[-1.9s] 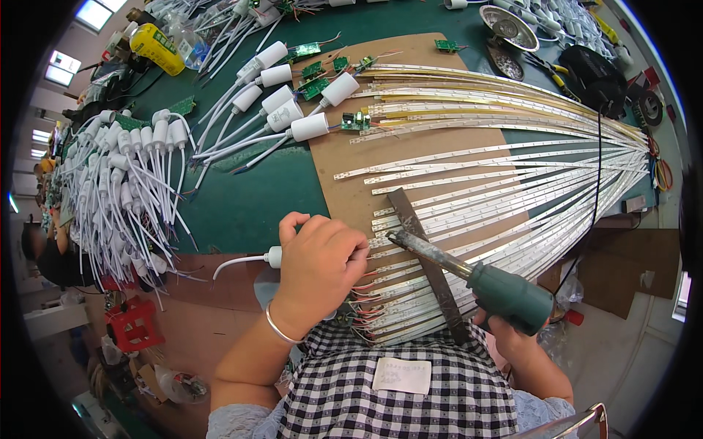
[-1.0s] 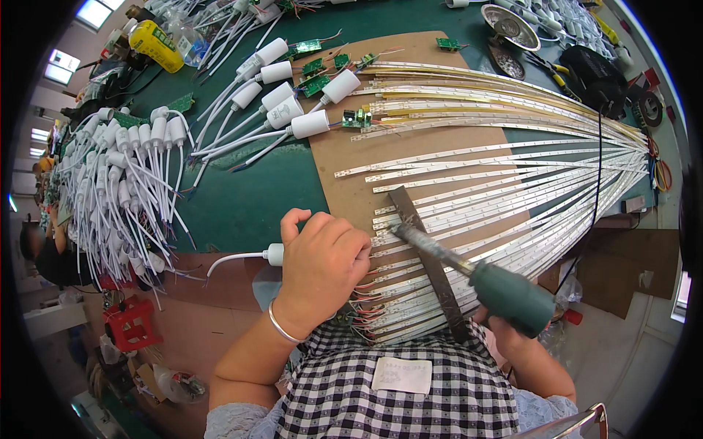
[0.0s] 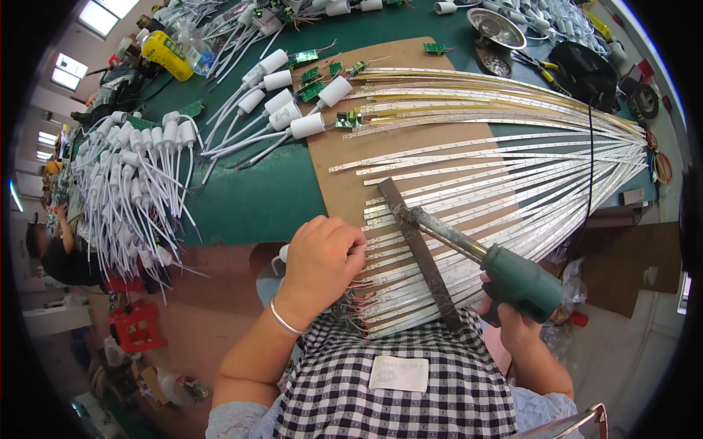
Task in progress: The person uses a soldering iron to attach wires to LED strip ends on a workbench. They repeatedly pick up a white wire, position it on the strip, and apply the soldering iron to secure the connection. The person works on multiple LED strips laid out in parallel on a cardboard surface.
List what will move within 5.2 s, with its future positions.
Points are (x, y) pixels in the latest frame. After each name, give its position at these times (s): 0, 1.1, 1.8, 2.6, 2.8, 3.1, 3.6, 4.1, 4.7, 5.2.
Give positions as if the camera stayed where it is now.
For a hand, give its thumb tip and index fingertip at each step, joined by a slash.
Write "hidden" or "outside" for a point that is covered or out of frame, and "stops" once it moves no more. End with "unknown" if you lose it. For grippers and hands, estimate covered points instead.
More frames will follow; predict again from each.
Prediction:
green soldering gun: (511, 278) (491, 290) (496, 287) (514, 269) (518, 271) (518, 262) (517, 266) (507, 274) (481, 291) (476, 290)
white corded socket with circuit board: (308, 125) (308, 125) (308, 125) (308, 125) (312, 127) (262, 164) (242, 170) (271, 214) (276, 225) (277, 225)
left hand: (358, 247)/(355, 247) (359, 254)/(360, 248) (358, 250)/(359, 248) (342, 222)/(340, 209) (321, 138)/(323, 117) (274, 175)/(277, 160) (308, 174)/(307, 167) (344, 235)/(345, 230) (349, 250)/(353, 240) (349, 251)/(352, 242)
right hand: (496, 307)/(491, 272) (479, 309)/(471, 286) (483, 311)/(479, 277) (500, 298)/(499, 265) (503, 299)/(503, 264) (504, 294)/(505, 262) (502, 298)/(504, 262) (493, 303)/(490, 268) (465, 316)/(459, 296) (461, 317)/(456, 295)

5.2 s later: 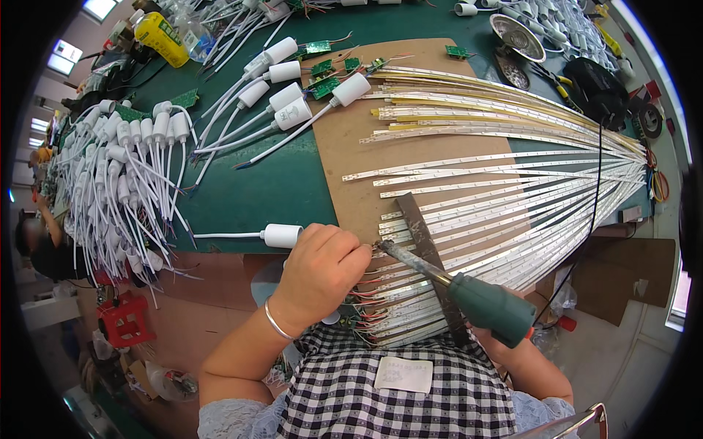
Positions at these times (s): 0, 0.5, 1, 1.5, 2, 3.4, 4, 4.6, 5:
green soldering gun: (483, 304) (487, 304) (503, 297) (503, 298) (500, 298) (487, 302) (513, 295) (534, 258) (539, 263)
white corded socket with circuit board: (282, 236) (282, 236) (283, 236) (280, 236) (279, 236) (281, 242) (282, 241) (296, 229) (297, 227)
left hand: (359, 263)/(363, 254) (359, 263)/(363, 256) (359, 261)/(366, 254) (359, 262)/(362, 254) (359, 256)/(363, 251) (364, 252)/(365, 250) (368, 249)/(365, 248) (380, 245)/(374, 236) (372, 243)/(366, 234)
right hand: (467, 329)/(464, 308) (470, 327)/(467, 308) (483, 320)/(479, 294) (486, 319)/(482, 302) (487, 321)/(481, 295) (470, 327)/(467, 309) (493, 319)/(488, 293) (516, 285)/(505, 270) (520, 289)/(512, 266)

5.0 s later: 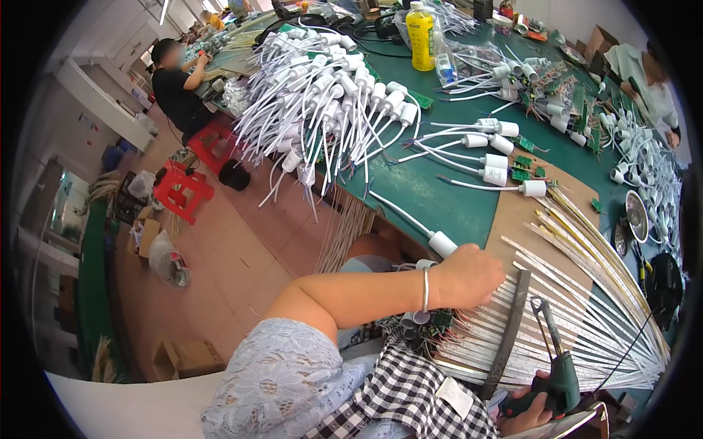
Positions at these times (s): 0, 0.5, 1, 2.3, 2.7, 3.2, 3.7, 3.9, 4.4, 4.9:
green soldering gun: (562, 378) (552, 387) (549, 387) (574, 385) (575, 388) (578, 388) (578, 385) stops
dark flat metal bar: (510, 335) (510, 335) (510, 335) (507, 334) (510, 331) (544, 294) (544, 282) (544, 282) (543, 283) (536, 292)
white corded socket with circuit board: (443, 245) (433, 245) (426, 258) hidden hidden (430, 272) stops
bunch of white LED strips: (555, 331) (555, 331) (554, 343) (555, 347) stops
left hand: (480, 291)/(481, 283) (476, 294)/(478, 293) (468, 307)/(471, 306) (506, 308)/(524, 315) (516, 297)/(530, 303) (538, 250)/(551, 252) (519, 237)/(520, 233) (522, 241)/(525, 239) (530, 247)/(550, 245) (524, 254)/(544, 255)
right hand: (540, 388)/(543, 372) (530, 400)/(543, 377) (532, 399)/(538, 377) (555, 399)/(563, 379) (557, 400)/(563, 382) (560, 400)/(568, 382) (560, 398)/(567, 379) stops

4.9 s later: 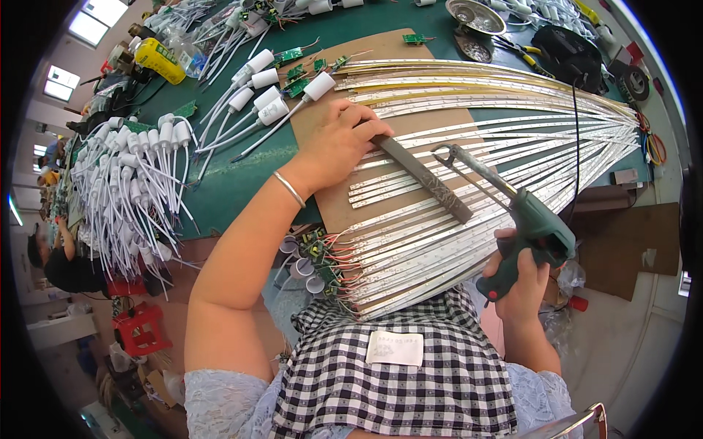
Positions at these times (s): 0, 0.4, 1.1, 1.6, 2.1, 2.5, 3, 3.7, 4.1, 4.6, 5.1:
green soldering gun: (535, 221) (534, 218) (531, 208) (525, 179) (522, 177) (532, 176) (535, 193) (542, 205) (540, 206) (521, 212) (508, 217)
dark flat metal bar: (415, 168) (418, 173) (421, 196) (419, 180) (407, 174) stops
white corded socket with circuit board: (319, 87) (319, 87) (319, 87) (319, 87) (319, 87) (319, 87) (319, 87) (313, 92) (235, 173) (227, 175) (234, 173)
left hand: (368, 147)/(387, 132) (368, 154)/(385, 140) (363, 194)/(379, 176) (366, 166)/(381, 146) (356, 214)/(364, 193) (339, 208)/(354, 183) (332, 193)/(340, 171) (268, 133)/(263, 130) (204, 188)/(200, 178) (292, 149)/(288, 138) (306, 162)/(300, 159)
right hand: (523, 248)/(518, 222) (524, 247)/(519, 221) (520, 235)/(513, 209) (516, 205)/(505, 184) (510, 200)/(505, 175) (518, 205)/(515, 178) (522, 222)/(517, 193) (529, 233)/(517, 208) (529, 233)/(515, 210) (508, 243)/(498, 214) (495, 253)/(487, 218)

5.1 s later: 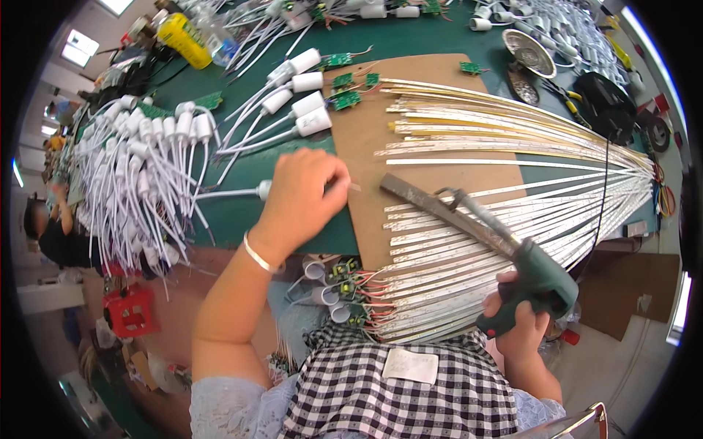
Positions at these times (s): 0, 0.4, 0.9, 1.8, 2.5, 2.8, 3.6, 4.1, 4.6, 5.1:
green soldering gun: (538, 272) (511, 291) (499, 285) (482, 283) (482, 285) (509, 272) (513, 274) (517, 269) (514, 267) (508, 273)
white corded socket with circuit board: (266, 190) (287, 211) (289, 211) (289, 211) (289, 212) (288, 212) (294, 214) (289, 210) (295, 204) (298, 214)
left hand: (346, 186)/(340, 181) (366, 228)/(371, 221) (367, 224)/(373, 217) (370, 223)/(373, 217) unknown
right hand: (522, 306)/(517, 268) (495, 324)/(491, 283) (481, 316)/(477, 284) (462, 316)/(463, 295) (463, 319)/(464, 294) (484, 307)/(487, 269) (495, 310)/(496, 268) (502, 298)/(501, 262) (502, 298)/(502, 260) (486, 307)/(486, 275)

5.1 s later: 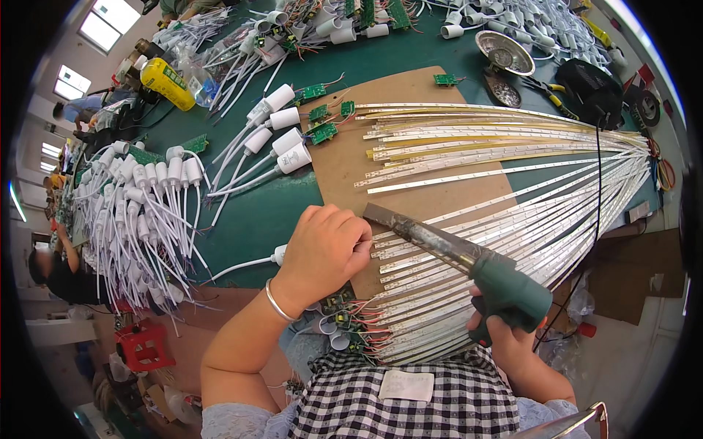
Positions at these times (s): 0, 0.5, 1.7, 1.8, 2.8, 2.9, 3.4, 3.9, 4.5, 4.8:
green soldering gun: (504, 285) (479, 296) (525, 292) (527, 291) (534, 282) (533, 284) (526, 299) (498, 312) (486, 304) (483, 302)
white corded socket with circuit board: (287, 142) (287, 142) (287, 142) (287, 142) (284, 138) (283, 141) (299, 213) (306, 216) stops
left hand: (361, 244)/(360, 240) (361, 242)/(361, 238) (362, 240)/(360, 238) (362, 240)/(360, 238) (328, 126)/(330, 128) (320, 124)/(326, 121) (361, 247)/(365, 240) (359, 261)/(370, 250) stops
right hand: (483, 322)/(482, 290) (464, 331)/(462, 309) (504, 326)/(506, 284) (504, 326)/(506, 283) (514, 314)/(516, 279) (513, 316)/(518, 279) (507, 330)/(509, 290) (476, 342)/(472, 322) (467, 340)/(465, 318) (465, 337)/(463, 316)

